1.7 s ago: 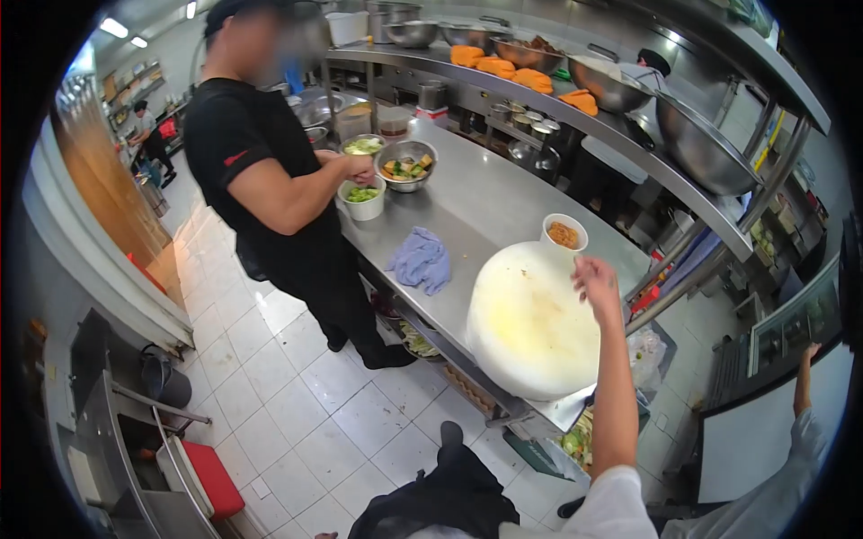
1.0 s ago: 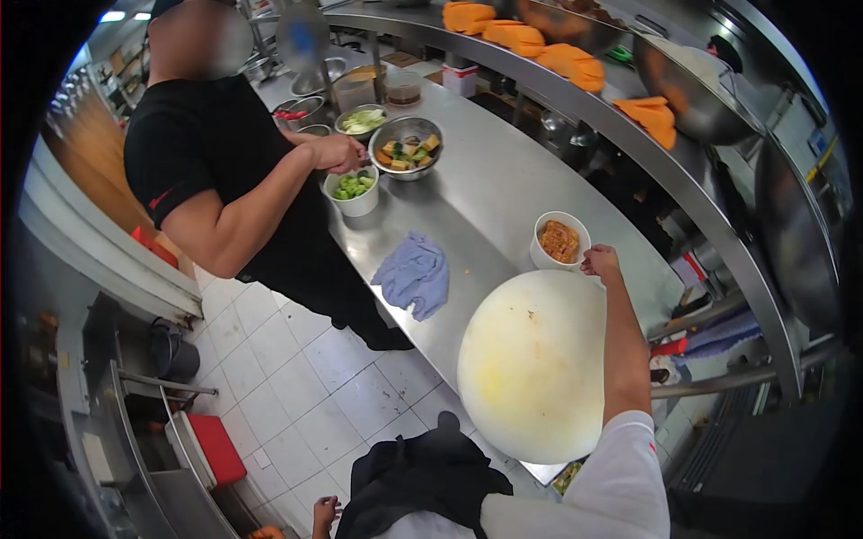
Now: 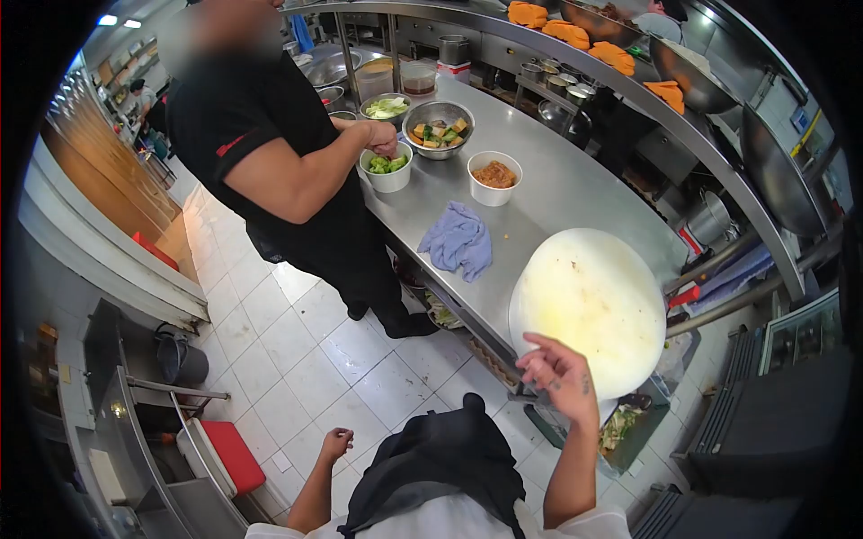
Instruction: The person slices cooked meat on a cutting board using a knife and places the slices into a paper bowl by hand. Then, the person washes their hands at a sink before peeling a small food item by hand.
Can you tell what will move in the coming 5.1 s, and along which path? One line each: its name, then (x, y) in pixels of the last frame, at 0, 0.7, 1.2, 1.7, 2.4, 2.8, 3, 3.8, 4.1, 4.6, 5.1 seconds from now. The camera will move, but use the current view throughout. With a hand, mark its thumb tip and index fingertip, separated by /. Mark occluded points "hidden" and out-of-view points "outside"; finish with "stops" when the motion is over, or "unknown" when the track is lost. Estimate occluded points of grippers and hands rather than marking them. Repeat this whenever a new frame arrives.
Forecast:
left hand: (352, 427)/(349, 429) (372, 432)/(368, 434) (396, 441)/(393, 443) stops
right hand: (531, 355)/(528, 331) (538, 422)/(537, 397) (568, 411)/(561, 387) (570, 417)/(564, 394) (568, 422)/(563, 398) (570, 423)/(565, 399) (570, 424)/(565, 400) (575, 426)/(569, 403) (580, 430)/(575, 406) (547, 445)/(533, 425) (478, 536)/(458, 519)

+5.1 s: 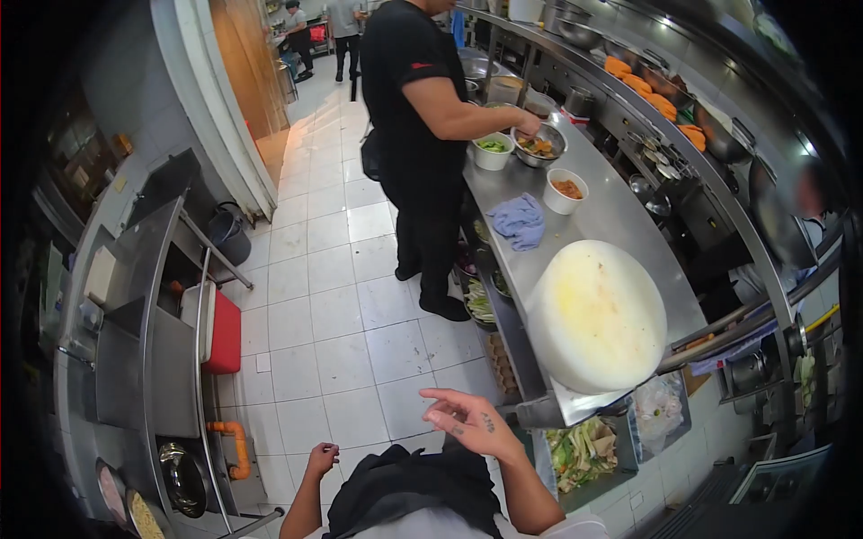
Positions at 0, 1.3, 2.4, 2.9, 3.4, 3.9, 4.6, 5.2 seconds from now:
left hand: (337, 443)/(335, 444) (111, 401)/(111, 403) (100, 367)/(105, 367) (111, 376)/(113, 372) (101, 374)/(103, 369) (99, 377)/(105, 373) (94, 373)/(93, 364) (90, 363)/(92, 362)
right hand: (426, 414)/(417, 389) (124, 355)/(122, 354) (91, 355)/(93, 360) (113, 373)/(113, 378) (101, 375)/(104, 375) (104, 380)/(103, 379) (93, 369)/(92, 373) (98, 370)/(100, 371)

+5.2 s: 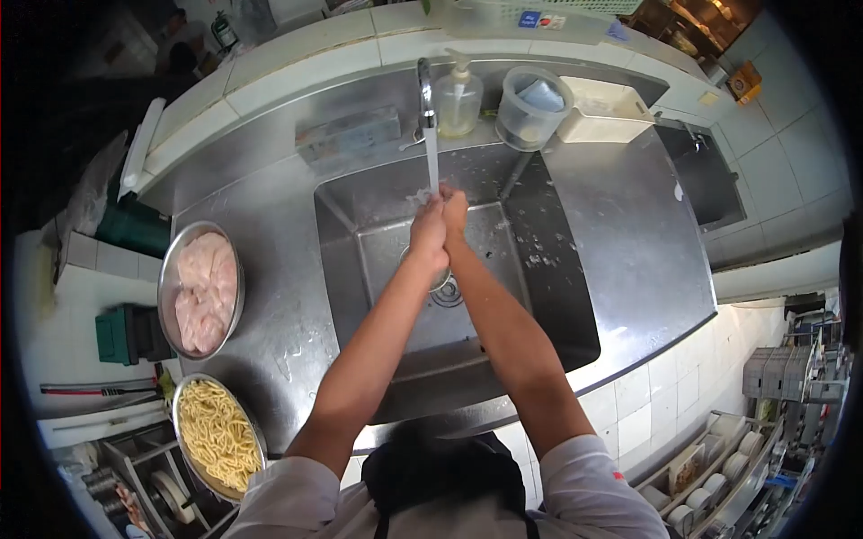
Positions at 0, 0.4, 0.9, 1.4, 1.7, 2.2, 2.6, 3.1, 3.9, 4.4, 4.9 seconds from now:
left hand: (433, 190)/(439, 186) (435, 189)/(444, 188) (426, 189)/(438, 195) (448, 222)/(446, 213) (410, 210)/(400, 207) (378, 133)/(390, 128) (409, 144)/(412, 139) (434, 356)/(439, 383) (477, 397)/(487, 340) (454, 418)/(495, 376) (427, 308)/(439, 302)
right hand: (424, 191)/(426, 190) (435, 200)/(431, 184) (436, 210)/(434, 205) (434, 193)/(424, 200) (449, 218)/(446, 214) (576, 365)/(564, 347) (538, 388)/(526, 374) (488, 420)/(462, 429) (465, 388)/(466, 396) (443, 392)/(449, 429) (538, 438)/(514, 458)

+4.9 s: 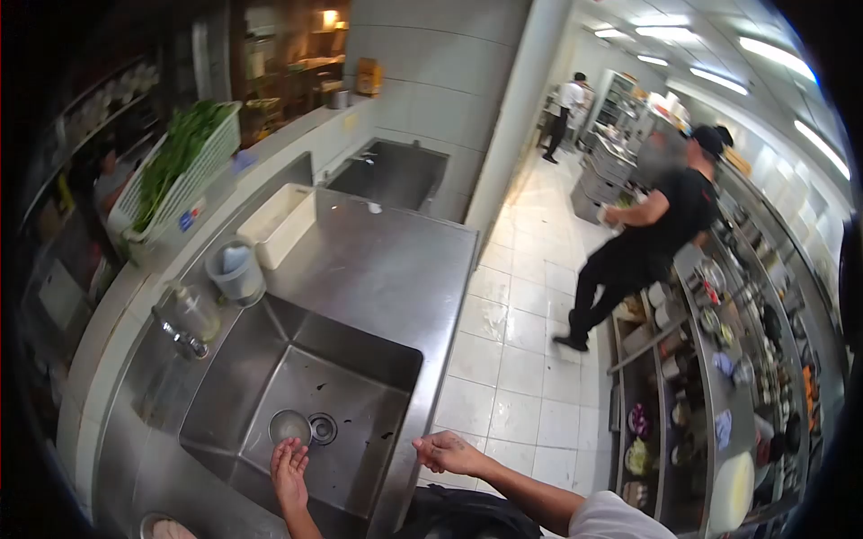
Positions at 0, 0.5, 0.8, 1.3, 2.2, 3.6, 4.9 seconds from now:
left hand: (286, 443)/(290, 435) (490, 454)/(491, 448) (508, 476)/(503, 475) (480, 502)/(474, 499) (591, 434)/(584, 435) (609, 432)/(603, 433) (733, 408)/(738, 403)
right hand: (413, 435)/(427, 461) (575, 492)/(563, 510) (617, 513)/(602, 526) (645, 492)/(636, 495) (727, 444)/(725, 445) (744, 413)/(743, 409) (746, 407)/(733, 394)

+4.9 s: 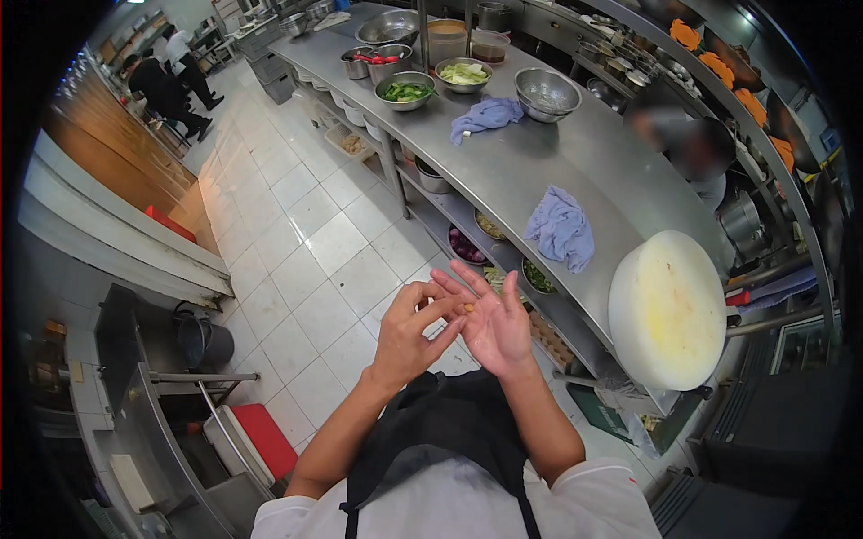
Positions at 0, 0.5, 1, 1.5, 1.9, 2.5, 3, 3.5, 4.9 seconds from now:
small tan food piece: (467, 309) (457, 314) (442, 322) (438, 323) (440, 324) (428, 335) (424, 340) (418, 347) (416, 348)
left hand: (457, 316)/(459, 299) (452, 319)/(452, 304) (434, 328)/(434, 316) (432, 326)/(432, 318) (431, 330)/(432, 319) (421, 338)/(422, 329) (418, 341)/(418, 331) (410, 351)/(410, 338) (407, 357)/(407, 343)
right hand: (519, 264)/(453, 258) (501, 269)/(440, 261) (442, 322)/(434, 324) (439, 319)/(429, 324) (443, 317)/(434, 328) (431, 326)/(428, 342) (432, 332)/(423, 345) (420, 347)/(414, 347) (417, 346)/(412, 348)

